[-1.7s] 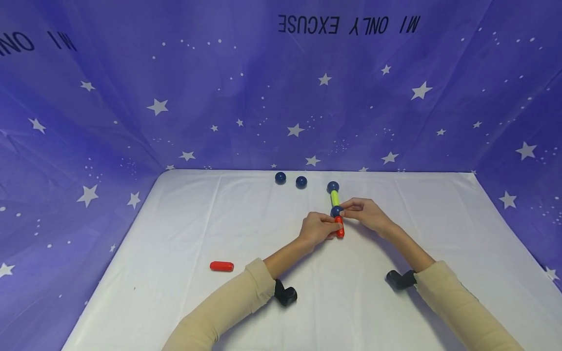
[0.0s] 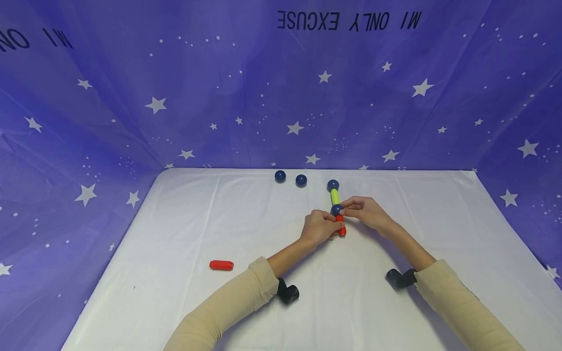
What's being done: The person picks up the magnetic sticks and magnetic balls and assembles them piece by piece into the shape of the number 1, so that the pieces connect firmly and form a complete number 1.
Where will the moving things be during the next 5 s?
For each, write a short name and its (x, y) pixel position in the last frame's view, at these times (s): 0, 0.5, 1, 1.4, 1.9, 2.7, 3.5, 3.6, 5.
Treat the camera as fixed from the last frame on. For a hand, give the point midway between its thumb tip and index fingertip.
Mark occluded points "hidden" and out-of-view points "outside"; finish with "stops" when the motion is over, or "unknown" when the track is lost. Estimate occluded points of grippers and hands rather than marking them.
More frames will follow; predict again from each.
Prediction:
left hand: (341, 226) (340, 227) (340, 227) (339, 226) (322, 208) (300, 183) (300, 178) (299, 178) (307, 187)

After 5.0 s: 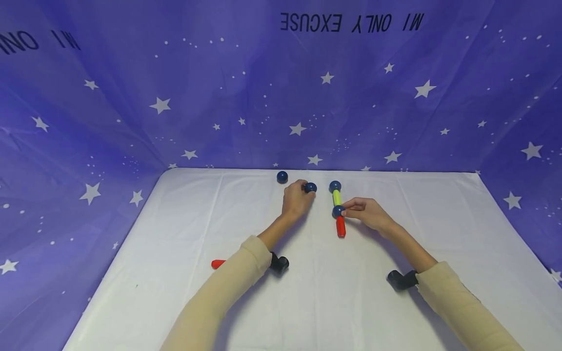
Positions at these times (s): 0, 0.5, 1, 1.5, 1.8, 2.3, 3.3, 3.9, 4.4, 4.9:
blue magnetic ball: (310, 188) (319, 198) (325, 213) (332, 230) (335, 239) (339, 244) (342, 242) stops
left hand: (309, 187) (318, 197) (325, 214) (333, 232) (336, 241) (338, 247) (342, 244) stops

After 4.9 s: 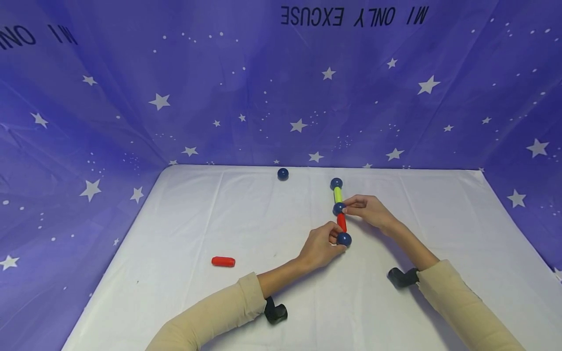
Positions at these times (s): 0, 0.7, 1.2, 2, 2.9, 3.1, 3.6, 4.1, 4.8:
left hand: (344, 242) (344, 241) (345, 241) (343, 239) (304, 232) (291, 231) (250, 234) (224, 249) (227, 260)

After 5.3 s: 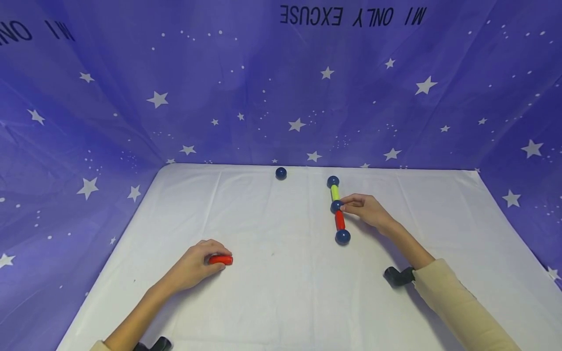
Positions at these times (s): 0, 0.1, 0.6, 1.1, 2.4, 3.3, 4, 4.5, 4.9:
red magnetic stick: (221, 259) (221, 259) (225, 254) (234, 249) (285, 246) (313, 255) (330, 261) (341, 263) (345, 260)
left hand: (226, 262) (226, 262) (229, 257) (238, 251) (285, 250) (315, 254) (331, 259) (342, 261) (346, 258)

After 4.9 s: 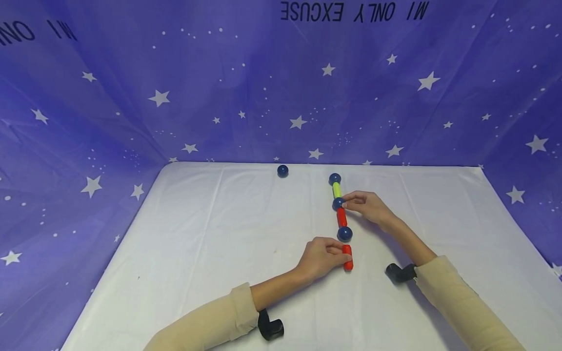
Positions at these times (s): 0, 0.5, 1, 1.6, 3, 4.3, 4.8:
left hand: (347, 255) (349, 254) (350, 252) (349, 251) (348, 252) (335, 235) (305, 202)

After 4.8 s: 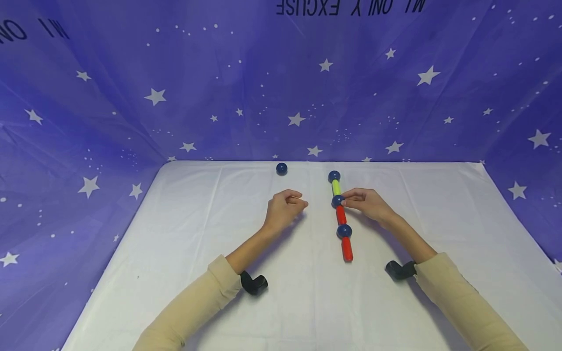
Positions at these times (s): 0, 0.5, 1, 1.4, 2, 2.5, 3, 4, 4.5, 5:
blue magnetic ball: (281, 169) (281, 169) (281, 169) (281, 169) (281, 168) (282, 167) (281, 168) (286, 174) (292, 184) (303, 195)
left hand: (303, 200) (288, 182) (281, 172) (279, 169) (279, 167) (280, 167) (280, 167) (285, 175) (291, 185) (303, 197)

